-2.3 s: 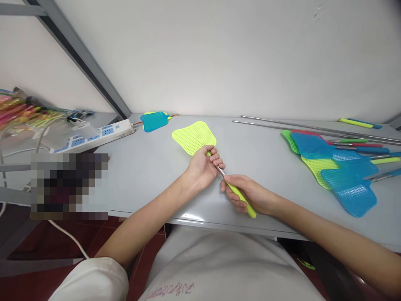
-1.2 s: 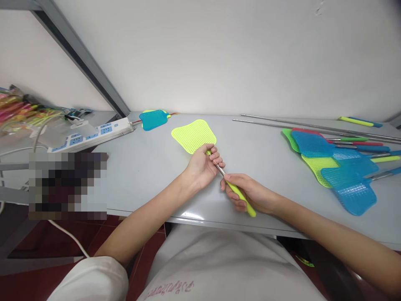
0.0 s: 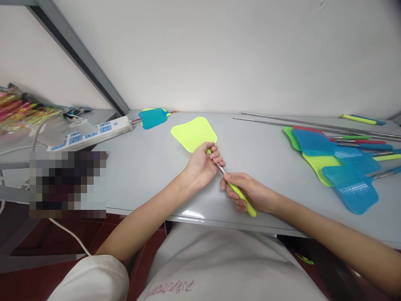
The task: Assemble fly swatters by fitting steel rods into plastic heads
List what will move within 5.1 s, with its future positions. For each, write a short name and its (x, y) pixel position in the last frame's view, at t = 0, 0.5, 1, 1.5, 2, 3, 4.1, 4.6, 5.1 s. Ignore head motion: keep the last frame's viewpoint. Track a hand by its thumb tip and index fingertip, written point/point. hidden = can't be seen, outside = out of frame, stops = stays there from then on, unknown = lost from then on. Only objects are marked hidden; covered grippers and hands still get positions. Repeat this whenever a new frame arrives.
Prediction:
yellow-green fly swatter with steel shaft: (218, 165) (218, 165) (218, 165) (218, 165) (218, 165) (220, 164) (283, 128) (299, 131) (317, 135)
left hand: (217, 145)/(212, 150) (218, 144)/(213, 151) (218, 145)/(213, 151) (218, 145)/(213, 151) (217, 144)/(213, 151) (217, 142)/(209, 154) (228, 156)/(234, 161) stops
right hand: (226, 175)/(225, 189) (226, 175)/(224, 189) (226, 176)/(225, 190) (226, 177)/(226, 190) (228, 175)/(227, 188) (230, 171)/(232, 187) (298, 132)/(297, 131) unknown

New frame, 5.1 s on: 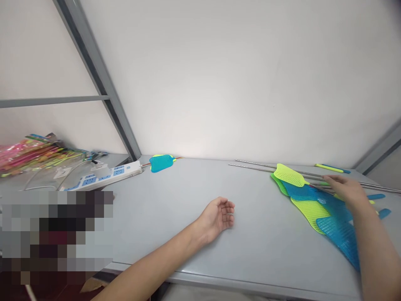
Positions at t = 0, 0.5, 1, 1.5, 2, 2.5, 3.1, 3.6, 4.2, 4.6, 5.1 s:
yellow-green fly swatter with steel shaft: (299, 183) (316, 187) (315, 184) (315, 188) stops
blue plastic swatter head: (161, 163) (161, 163) (161, 161) (162, 162) (158, 159) (169, 160) (200, 195) (208, 197) stops
left hand: (228, 201)/(232, 207) (215, 180)/(216, 183) (168, 168)/(161, 163) (165, 167)/(159, 170) (160, 165)/(149, 161) (162, 159)/(158, 157) (200, 178)/(198, 185) (206, 183)/(202, 190) stops

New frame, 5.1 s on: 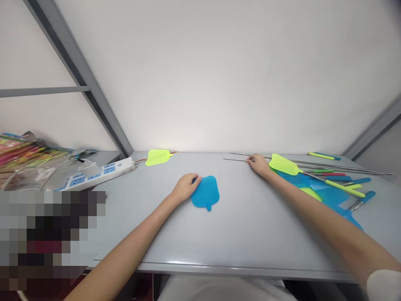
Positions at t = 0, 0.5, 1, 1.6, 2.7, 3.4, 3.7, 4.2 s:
telescopic steel rod: (305, 167) (300, 161) (288, 155) (275, 146) (280, 180) (285, 186) (280, 191) (270, 178)
left hand: (202, 177)/(199, 184) (202, 177)/(200, 184) (202, 177)/(200, 184) (202, 177)/(200, 184) (199, 172)/(203, 171) (209, 184)/(212, 188) (205, 180)/(207, 184) (197, 174)/(195, 176)
right hand: (248, 160)/(248, 162) (249, 153)/(248, 155) (250, 148)/(241, 147) (242, 149)/(229, 148) (229, 178)/(222, 182) (226, 184)/(224, 190) (233, 184)/(236, 192) (261, 171)/(267, 180)

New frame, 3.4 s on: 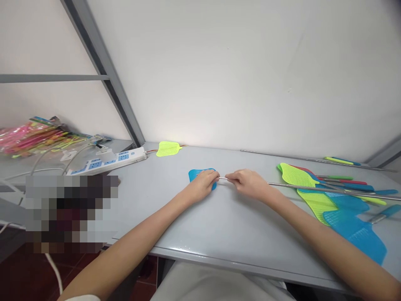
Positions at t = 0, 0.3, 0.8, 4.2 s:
telescopic steel rod: (300, 187) (294, 192) (282, 178) (262, 171)
left hand: (217, 179)/(219, 183) (213, 175)/(214, 179) (206, 168)/(203, 169) (182, 155)/(178, 167)
right hand: (234, 180)/(231, 186) (241, 181)/(244, 189) (272, 170)/(277, 180) (362, 169)/(356, 169)

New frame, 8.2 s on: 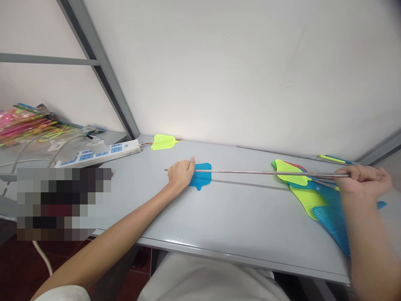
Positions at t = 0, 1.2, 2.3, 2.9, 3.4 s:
telescopic steel rod: (266, 172) (250, 175) (252, 177) (258, 178) (259, 179)
left hand: (197, 160)/(192, 176) (209, 169)/(201, 184) (212, 172)/(202, 182) (218, 182)/(205, 187) (216, 183)/(205, 187)
right hand: (370, 168)/(368, 180) (316, 165)/(320, 174) (311, 172)/(320, 174) (325, 172)/(334, 174) (324, 173)/(333, 175)

